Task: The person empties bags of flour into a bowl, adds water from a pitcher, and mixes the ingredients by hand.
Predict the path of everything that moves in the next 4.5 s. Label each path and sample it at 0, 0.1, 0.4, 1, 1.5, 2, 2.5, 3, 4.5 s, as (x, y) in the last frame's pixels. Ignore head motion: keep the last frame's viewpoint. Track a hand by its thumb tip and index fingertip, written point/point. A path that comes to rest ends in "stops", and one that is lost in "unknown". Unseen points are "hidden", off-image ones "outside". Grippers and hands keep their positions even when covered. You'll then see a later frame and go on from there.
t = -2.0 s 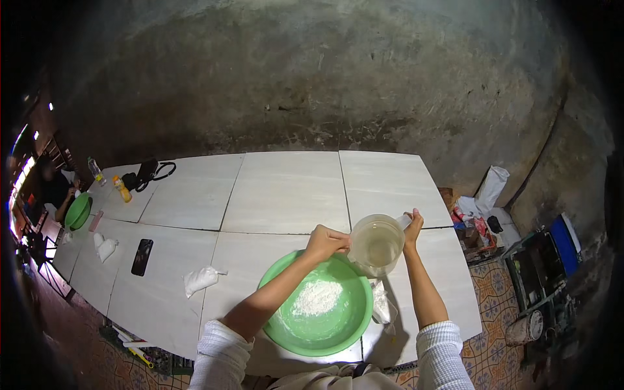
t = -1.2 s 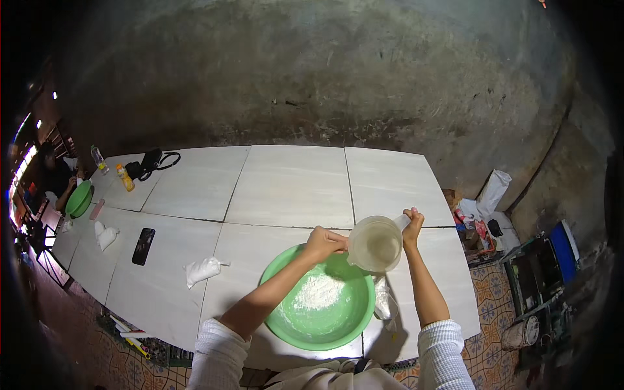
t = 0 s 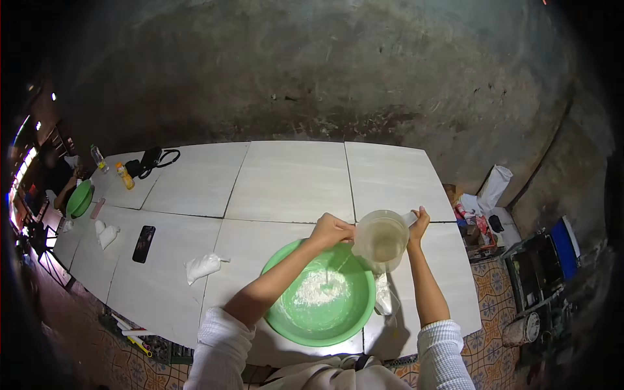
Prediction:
translucent plastic water pitcher: (380, 242) (394, 244) (398, 242) (413, 244) stops
left hand: (361, 231)/(363, 230) (371, 227)/(373, 226) (386, 221)/(386, 221) (284, 258)/(281, 242) (283, 261)/(282, 246) stops
right hand: (425, 206)/(419, 213) (432, 214)/(429, 215) (435, 219)/(440, 218) (413, 262)/(411, 258) (335, 282)/(335, 276) (317, 300)/(317, 294) (323, 309)/(319, 299) (330, 310)/(327, 309) (313, 318)/(312, 314)

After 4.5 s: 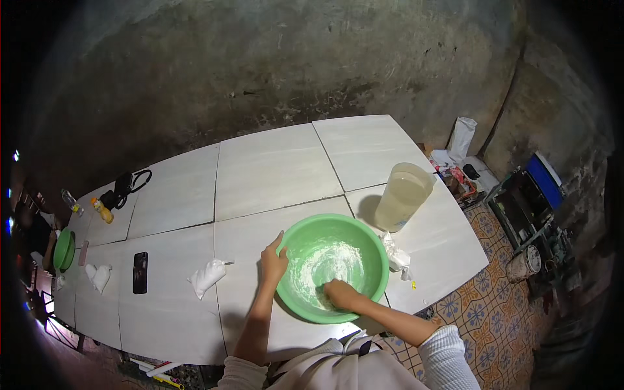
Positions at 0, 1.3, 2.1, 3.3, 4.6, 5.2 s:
white flour dough: (330, 270) (332, 275) (333, 278) (331, 280) (332, 286) (333, 287)
right hand: (329, 296)/(327, 292) (342, 286)/(342, 283) (347, 277)/(342, 274) (333, 294)/(321, 285) (344, 299)/(338, 297) (343, 289)/(345, 288)

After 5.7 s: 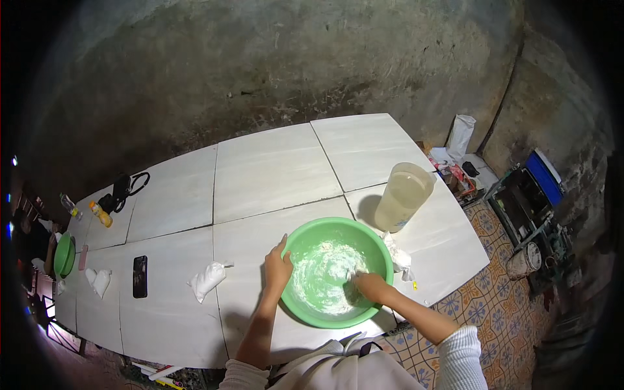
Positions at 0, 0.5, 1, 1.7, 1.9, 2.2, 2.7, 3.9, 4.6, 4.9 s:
white flour dough: (342, 283) (335, 293) (338, 304) (342, 299) (348, 295) (343, 277) (349, 291) (333, 255) (321, 298) (315, 273)
right hand: (357, 285)/(355, 282) (331, 287)/(326, 281) (347, 307)/(343, 304) (349, 301)/(349, 300) (353, 291)/(354, 289) (351, 279)/(349, 274) (354, 292)/(352, 289) (334, 257)/(334, 255) (321, 297)/(320, 296) (317, 277)/(311, 272)

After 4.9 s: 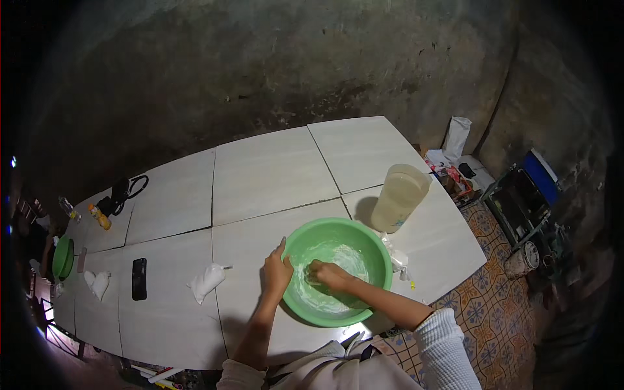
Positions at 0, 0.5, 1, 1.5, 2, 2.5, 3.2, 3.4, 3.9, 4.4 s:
white flour dough: (312, 275) (349, 266) (329, 253) (347, 302) (331, 269) (329, 282) (306, 273) (308, 288) (309, 296) (331, 308)
right hand: (314, 279)/(309, 274) (356, 269)/(356, 268) (336, 257)/(333, 252) (353, 302)/(352, 300) (332, 271)/(328, 266) (335, 276)/(329, 270) (309, 271)/(305, 257) (318, 292)/(299, 283) (315, 289)/(309, 283) (336, 309)/(335, 307)

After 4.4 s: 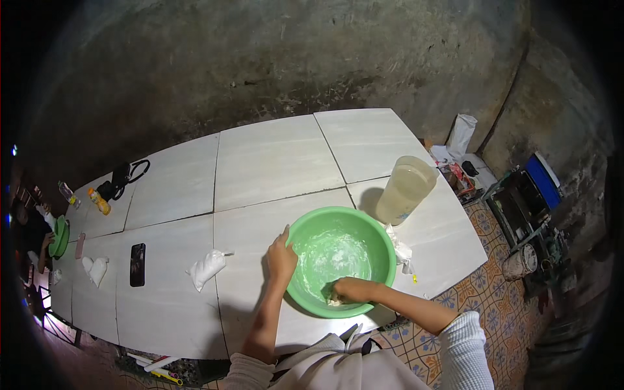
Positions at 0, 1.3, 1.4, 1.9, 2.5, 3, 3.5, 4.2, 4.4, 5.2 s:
white flour dough: (334, 297) (341, 261) (345, 268) (328, 279) (343, 253) (333, 240) (348, 250) (346, 243) (328, 244) (361, 271)
right hand: (340, 299)/(338, 296) (356, 263)/(352, 261) (360, 271)/(353, 266) (332, 281)/(320, 275) (356, 258)/(351, 254) (338, 240)/(337, 237) (357, 257)/(356, 248) (346, 237)/(346, 236) (332, 248)/(330, 244) (366, 270)/(366, 268)

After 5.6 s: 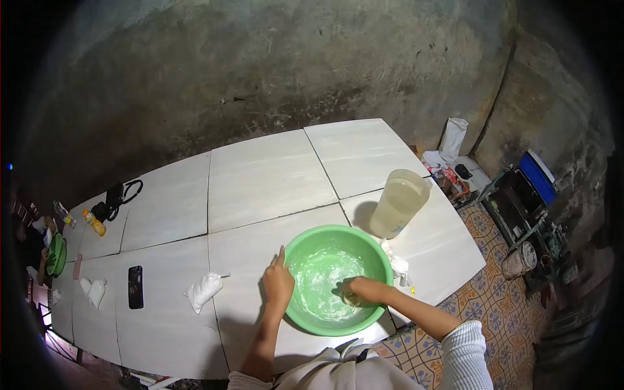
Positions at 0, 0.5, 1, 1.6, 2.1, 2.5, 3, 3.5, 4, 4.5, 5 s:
white flour dough: (351, 294) (349, 280) (353, 301) (352, 273) (353, 283) (341, 260) (336, 271) (310, 271) (309, 284) (349, 258) (354, 265)
left hand: (287, 266)/(281, 247) (285, 265)/(281, 245) (293, 257)/(290, 235) stops
right hand: (351, 294)/(350, 292) (349, 286)/(350, 283) (354, 300)/(352, 292) (355, 275)/(353, 273) (355, 276)/(355, 273) (347, 267)/(345, 263) (343, 269)/(341, 265) (309, 276)/(309, 273) (311, 285)/(309, 279) (346, 265)/(348, 263) (353, 281)/(357, 274)

